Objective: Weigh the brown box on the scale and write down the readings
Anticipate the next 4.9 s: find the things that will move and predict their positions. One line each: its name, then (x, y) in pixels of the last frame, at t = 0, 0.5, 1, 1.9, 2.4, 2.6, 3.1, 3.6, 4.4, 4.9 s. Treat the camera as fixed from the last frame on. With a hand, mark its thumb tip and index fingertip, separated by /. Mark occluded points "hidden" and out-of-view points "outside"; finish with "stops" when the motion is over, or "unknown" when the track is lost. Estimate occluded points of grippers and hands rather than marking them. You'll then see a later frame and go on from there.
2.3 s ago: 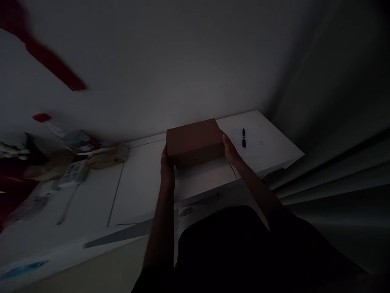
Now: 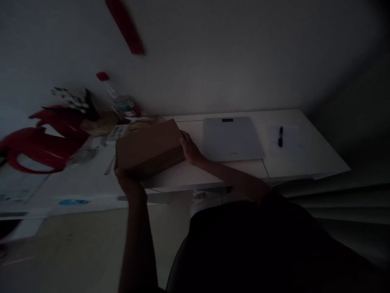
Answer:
brown cardboard box: (151, 150) (205, 126) stops
black pen: (281, 137) (281, 137) (281, 137) (298, 119) (295, 121) (295, 121) (294, 121) (295, 120) (299, 121) (283, 132)
right hand: (178, 136)/(175, 130) (203, 138)/(198, 139) (266, 137)/(264, 144) (288, 112)/(283, 119) (279, 120)/(282, 126) (279, 121)/(284, 126) (280, 121)/(284, 126) (280, 122)/(283, 125) (283, 120)/(286, 124) (284, 126)/(277, 124)

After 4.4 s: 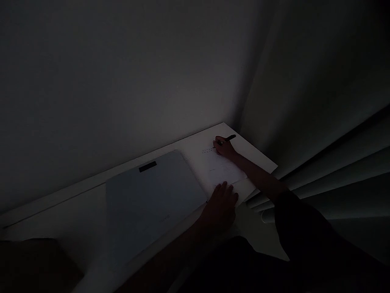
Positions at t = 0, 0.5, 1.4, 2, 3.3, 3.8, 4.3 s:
brown cardboard box: (34, 267) (34, 267) (34, 267) (34, 267) outside outside outside
black pen: (225, 141) (218, 155) stops
left hand: (232, 207)/(236, 194) (232, 208)/(236, 195) (223, 228)/(227, 213) outside outside unknown
right hand: (212, 142)/(217, 145) (216, 146)/(210, 146) (218, 147)/(211, 147) (207, 160)/(207, 163) outside outside (8, 276)/(40, 215)

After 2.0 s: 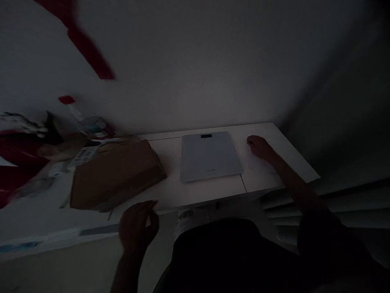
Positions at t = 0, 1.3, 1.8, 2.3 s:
brown cardboard box: (117, 175) (112, 178) (116, 176) (132, 156)
left hand: (150, 209)/(157, 203) (89, 197)/(83, 182) unknown
right hand: (250, 145)/(249, 147) (142, 164)/(147, 152) (145, 162)/(152, 145) (172, 146)/(174, 132)

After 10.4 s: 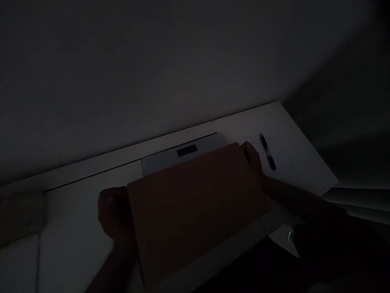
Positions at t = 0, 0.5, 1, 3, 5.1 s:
brown cardboard box: (196, 208) (196, 208) (196, 208) outside (107, 276)

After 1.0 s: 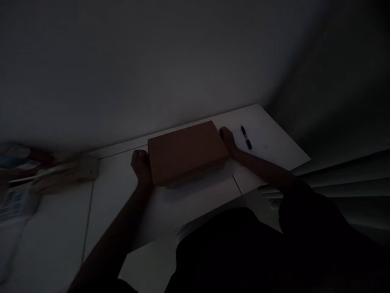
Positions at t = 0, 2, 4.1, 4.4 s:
brown cardboard box: (187, 154) (66, 219) (150, 178) (150, 178)
right hand: (222, 131)/(222, 135) (114, 187)/(113, 163) (178, 192)/(181, 195) (228, 151)/(231, 156)

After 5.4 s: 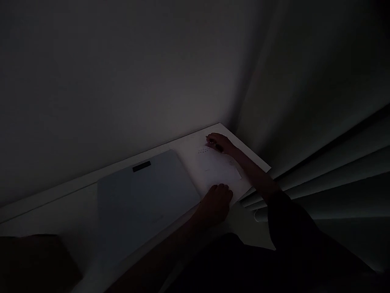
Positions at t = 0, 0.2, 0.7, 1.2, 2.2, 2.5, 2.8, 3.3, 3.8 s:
black pen: (214, 146) (219, 142) (220, 142) (219, 141) (220, 140) (223, 143) (215, 157) stops
left hand: (225, 202)/(229, 198) (226, 202)/(230, 198) (226, 202)/(230, 197) (226, 202)/(230, 196) (226, 201)/(230, 195) (226, 201)/(230, 193) (226, 202)/(230, 193) (229, 211)/(230, 200) outside/(157, 274)
right hand: (206, 144)/(210, 144) (209, 140)/(209, 144) (208, 144)/(213, 148) (209, 144)/(213, 148) (210, 144)/(215, 147) (209, 139)/(214, 144) (206, 148)/(205, 148) stops

